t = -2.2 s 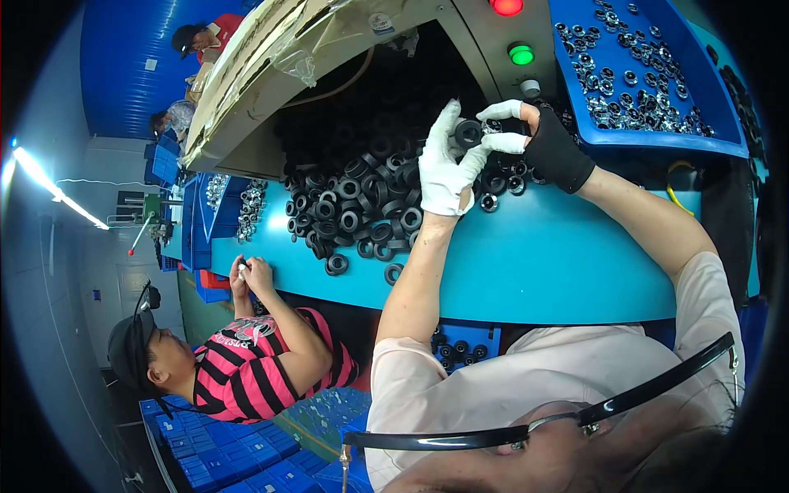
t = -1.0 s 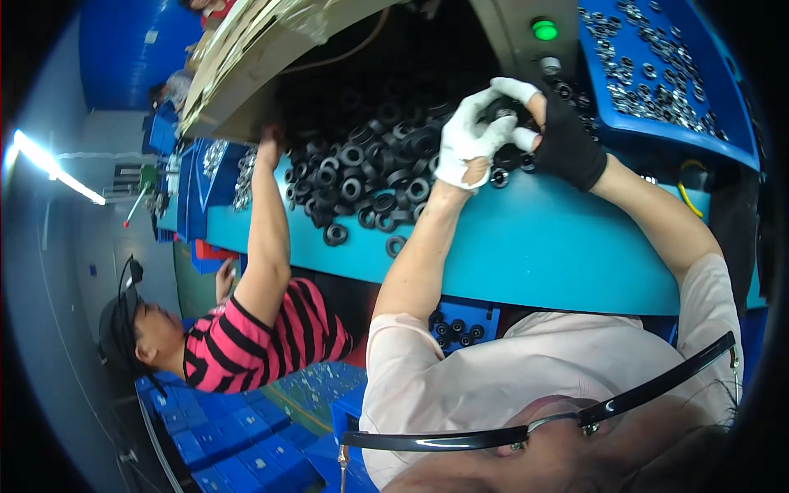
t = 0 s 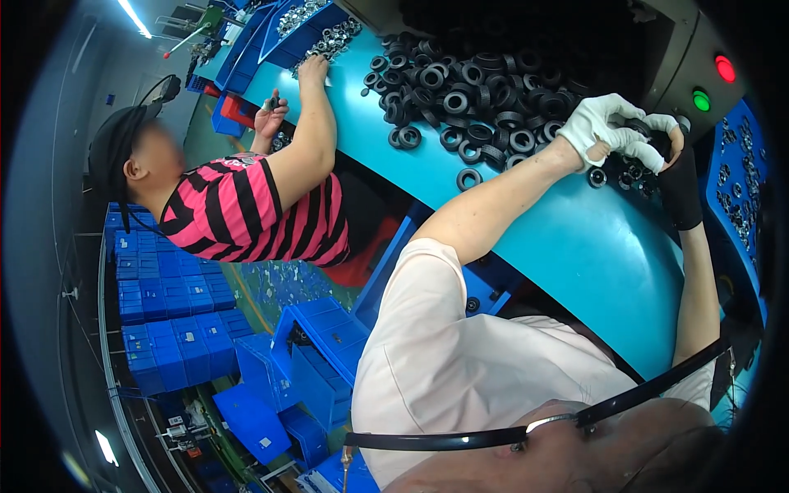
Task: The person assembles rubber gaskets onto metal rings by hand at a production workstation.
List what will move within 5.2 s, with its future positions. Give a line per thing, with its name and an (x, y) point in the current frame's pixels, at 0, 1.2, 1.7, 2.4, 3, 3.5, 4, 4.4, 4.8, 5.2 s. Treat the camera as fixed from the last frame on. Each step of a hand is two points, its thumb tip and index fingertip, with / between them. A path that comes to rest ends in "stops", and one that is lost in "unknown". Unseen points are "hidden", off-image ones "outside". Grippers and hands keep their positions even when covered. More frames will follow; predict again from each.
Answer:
black rubber ring: (637, 129) (627, 123) (627, 130) (623, 121) (628, 128) (556, 121) hidden hidden hidden hidden
chrome metal hub: hidden hidden hidden (621, 121) (629, 129) (554, 119) hidden hidden hidden hidden
left hand: (640, 139)/(637, 117) (625, 122)/(622, 112) (622, 117)/(617, 122) (615, 100)/(618, 99) (604, 91)/(615, 96) (557, 104)/(560, 102) (461, 245)/(461, 246) (534, 139)/(521, 91) (539, 85)/(520, 33) (531, 18)/outside
right hand: (637, 146)/(643, 123) (627, 143)/(630, 122) (623, 150)/(627, 122) (623, 146)/(627, 106) (618, 151)/(633, 110) (614, 159)/(618, 139) (594, 192)/(590, 187) (580, 201)/(574, 181) stops

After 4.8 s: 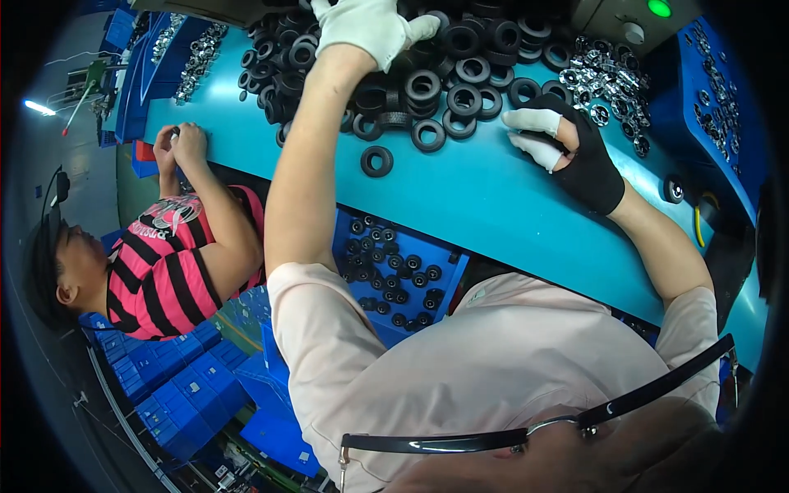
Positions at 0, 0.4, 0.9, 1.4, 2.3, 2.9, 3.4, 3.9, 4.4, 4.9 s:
black rubber ring: hidden hidden hidden hidden hidden hidden hidden outside (528, 46) (532, 52)
chrome metal hub: hidden hidden hidden hidden hidden hidden hidden (540, 98) (570, 73) (565, 70)
left hand: (434, 24)/outside outside outside outside outside outside outside outside (505, 27)/(518, 26) (516, 36)/(522, 25)
right hand: (523, 145)/(508, 123) (523, 145)/(510, 126) (509, 147)/(499, 124) (513, 156)/(499, 128) (518, 157)/(497, 131) (522, 147)/(506, 130) (519, 141)/(508, 116) (527, 117)/(526, 84) (562, 92)/(565, 56) (559, 91)/(559, 53)

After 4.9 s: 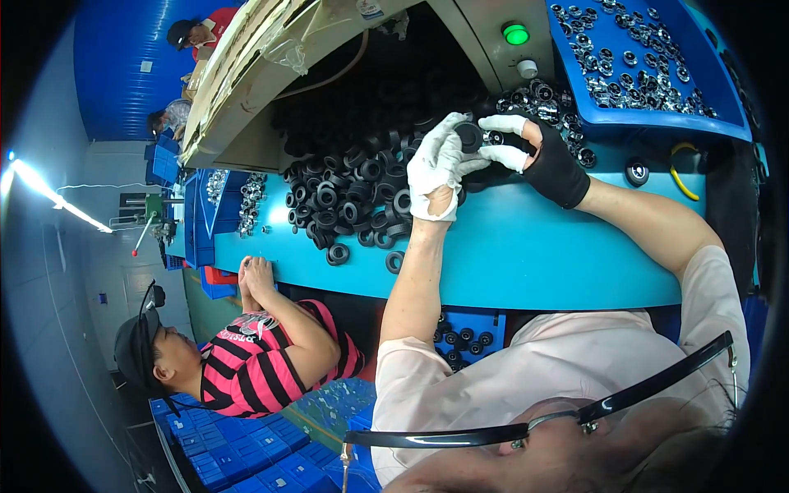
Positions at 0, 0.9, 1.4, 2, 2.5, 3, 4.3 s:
black rubber ring: (467, 137) (462, 142) (460, 141) (468, 139) (471, 136) (477, 135) (488, 144)
left hand: (447, 134)/(455, 117) (427, 132)/(471, 123) (477, 149)/(449, 117) (486, 153)/(455, 115) (486, 156)/(458, 113) (481, 152)/(470, 118) (470, 141)/(483, 133)
right hand: (495, 158)/(484, 127) (499, 140)/(487, 111) (492, 144)/(483, 124) (493, 149)/(483, 130) (495, 146)/(487, 124) (492, 152)/(481, 124) (487, 150)/(492, 137)

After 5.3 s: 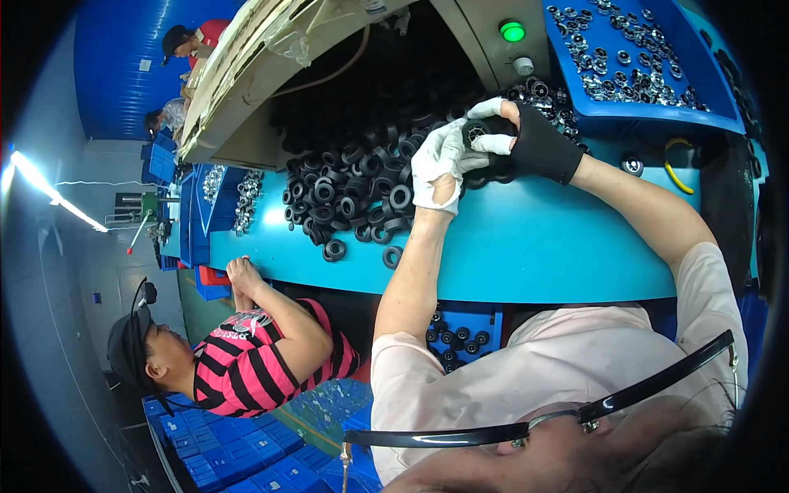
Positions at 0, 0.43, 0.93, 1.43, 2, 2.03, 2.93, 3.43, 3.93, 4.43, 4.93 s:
black rubber ring: (476, 133) (483, 131) (466, 134) (468, 133) (429, 137) (431, 143) hidden hidden hidden hidden hidden
chrome metal hub: (476, 134) (473, 134) (471, 134) (468, 134) (429, 137) (429, 145) hidden hidden hidden hidden hidden
black rubber ring: hidden hidden hidden hidden hidden hidden hidden hidden (462, 116) (469, 123) (473, 128)
left hand: (454, 130)/(462, 122) (464, 136)/(469, 127) (470, 134)/(463, 127) (444, 124)/(466, 129) (405, 135)/(421, 134) (414, 150)/(426, 149) (419, 29)/(417, 19) (410, 2)/outside (446, 106)/(442, 96) (454, 120)/(458, 106) (455, 117)/(470, 111)
right hand: (478, 143)/(474, 123) (480, 140)/(475, 126) (483, 155)/(468, 122) (482, 149)/(465, 121) (497, 149)/(492, 126) (506, 153)/(501, 131) (495, 197)/(478, 184) (484, 190)/(466, 165) (491, 152)/(485, 122) (496, 132)/(488, 107) (493, 144)/(481, 116)

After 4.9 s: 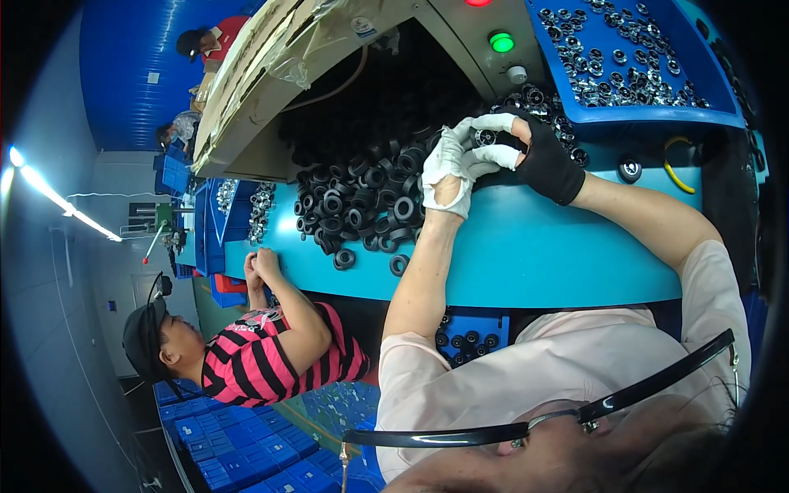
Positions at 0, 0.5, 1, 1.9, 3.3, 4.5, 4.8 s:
black rubber ring: (470, 139) (462, 136) (465, 136) (461, 136) (477, 136) (489, 141) (487, 139)
left hand: (451, 130)/(467, 122) (436, 129)/(467, 122) (436, 128)/(468, 126) (431, 126)/(465, 126) (456, 131)/(469, 118) (474, 143)/(476, 136) (469, 137)/(475, 134)

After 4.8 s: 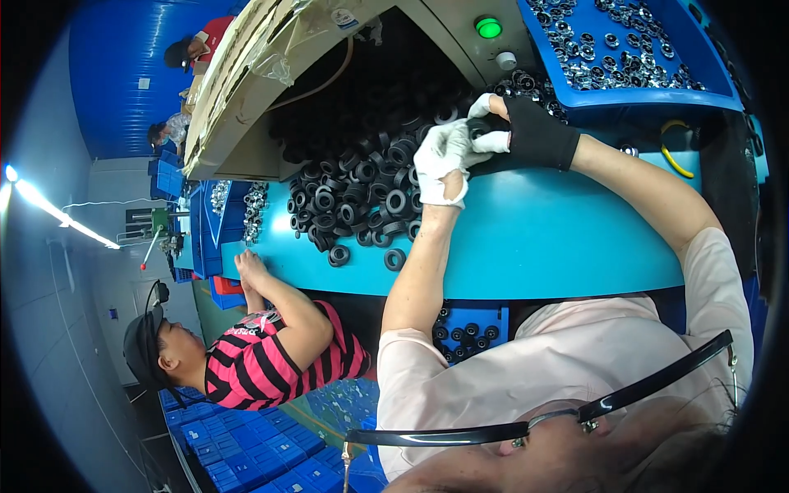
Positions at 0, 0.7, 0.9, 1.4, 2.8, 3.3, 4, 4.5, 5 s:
black rubber ring: (480, 128) (474, 125) (484, 127) (480, 131) (449, 123) hidden hidden hidden hidden
left hand: (460, 127)/(467, 123) (452, 125)/(462, 121) (466, 130)/(470, 124) (464, 130)/(466, 129) (424, 115)/(449, 118) (432, 340)/(429, 327) (362, 44)/(355, 31) (348, 48)/(342, 28) (395, 37)/(382, 23)
right hand: (481, 142)/(476, 121) (476, 138)/(470, 118) (479, 136)/(478, 118) (479, 152)/(467, 117) (478, 132)/(459, 93) (501, 146)/(494, 141) (501, 164)/(496, 157) (472, 159)/(473, 153) (494, 144)/(485, 131)

